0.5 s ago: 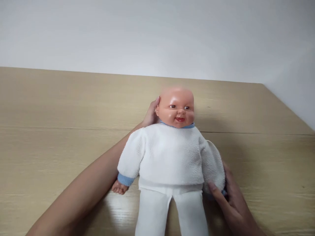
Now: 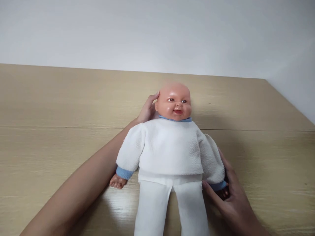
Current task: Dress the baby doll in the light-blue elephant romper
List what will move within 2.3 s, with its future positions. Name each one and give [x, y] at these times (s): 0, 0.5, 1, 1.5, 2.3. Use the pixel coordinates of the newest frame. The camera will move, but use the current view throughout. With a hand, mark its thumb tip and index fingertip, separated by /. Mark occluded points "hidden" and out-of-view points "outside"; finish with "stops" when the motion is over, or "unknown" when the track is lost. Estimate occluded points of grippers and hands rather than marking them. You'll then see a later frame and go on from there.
baby doll in white outfit: [171, 159] [170, 158] [171, 156] [170, 151] [170, 146]
left hand: [159, 91]/[175, 97] [161, 92]/[175, 96] [163, 93]/[174, 94] [162, 94]/[174, 99] [161, 100]/[167, 96]

